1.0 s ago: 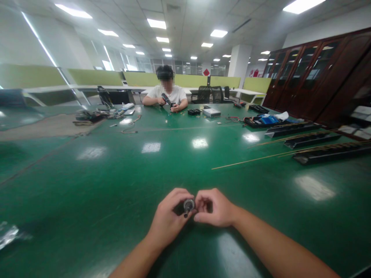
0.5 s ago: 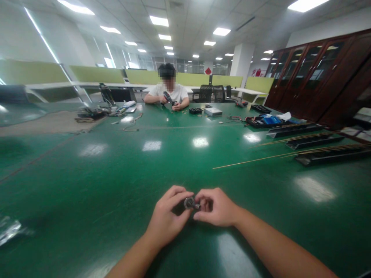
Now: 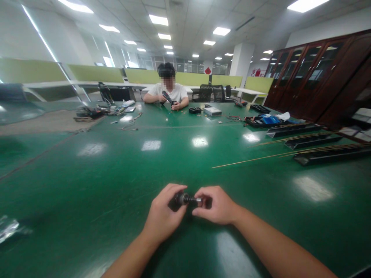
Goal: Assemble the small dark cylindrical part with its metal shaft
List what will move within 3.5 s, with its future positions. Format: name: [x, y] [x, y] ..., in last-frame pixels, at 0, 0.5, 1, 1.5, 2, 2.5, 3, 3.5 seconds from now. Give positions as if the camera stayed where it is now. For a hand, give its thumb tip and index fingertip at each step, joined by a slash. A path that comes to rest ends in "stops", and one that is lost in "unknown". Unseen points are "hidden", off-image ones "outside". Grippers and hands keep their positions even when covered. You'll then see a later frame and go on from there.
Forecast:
left hand: [184, 201]/[188, 189] [185, 202]/[189, 194] [187, 204]/[192, 196] [189, 206]/[193, 199] [191, 207]/[194, 200] [190, 207]/[194, 201] [189, 205]/[191, 196] [188, 205]/[190, 196]
right hand: [193, 215]/[195, 205] [193, 213]/[194, 202] [194, 212]/[194, 202] [196, 208]/[194, 203] [196, 209]/[194, 204] [196, 208]/[195, 204] [197, 205]/[196, 202] [197, 203]/[197, 201]

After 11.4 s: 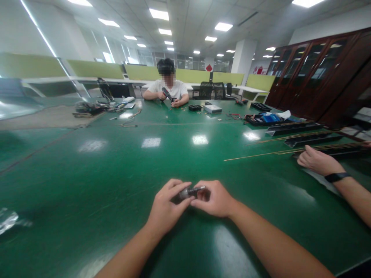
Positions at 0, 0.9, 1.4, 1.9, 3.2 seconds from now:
small dark cylindrical part with metal shaft: [185, 194] [186, 194] [185, 193] [183, 191] [180, 188]
left hand: [190, 196]/[192, 185] [190, 197]/[190, 190] [190, 196]/[189, 189] [189, 195]/[187, 188] [187, 192]/[184, 184]
right hand: [192, 204]/[195, 198] [195, 199]/[192, 195] [195, 197]/[194, 195] [197, 194]/[195, 192] [200, 189]/[201, 188]

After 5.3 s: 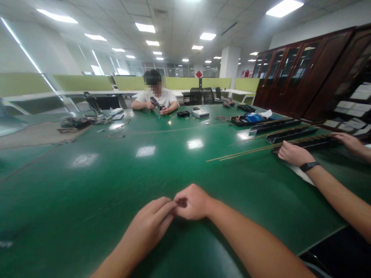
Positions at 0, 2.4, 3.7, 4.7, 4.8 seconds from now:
small dark cylindrical part with metal shaft: hidden [127, 202] [172, 197] stops
left hand: [171, 214]/[177, 205] [137, 206]/[132, 197] [173, 200]/[173, 191] stops
right hand: [171, 212]/[173, 210] [176, 205]/[181, 195] [179, 207]/[179, 203] [178, 202]/[177, 198] [177, 202]/[177, 198]

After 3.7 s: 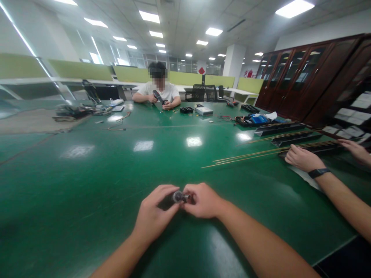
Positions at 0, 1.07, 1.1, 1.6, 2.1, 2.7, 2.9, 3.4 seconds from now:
small dark cylindrical part with metal shaft: [178, 197] [176, 198] [176, 198] [176, 199] [173, 197] [171, 196] stops
right hand: [184, 208]/[185, 203] [184, 202]/[183, 197] [184, 202]/[183, 198] [183, 202]/[183, 199] [185, 200]/[185, 197] [187, 197]/[187, 196] stops

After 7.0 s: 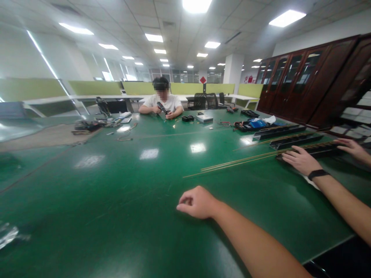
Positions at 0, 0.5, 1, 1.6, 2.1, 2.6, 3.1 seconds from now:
small dark cylindrical part with metal shaft: hidden hidden [169, 193] [174, 198] stops

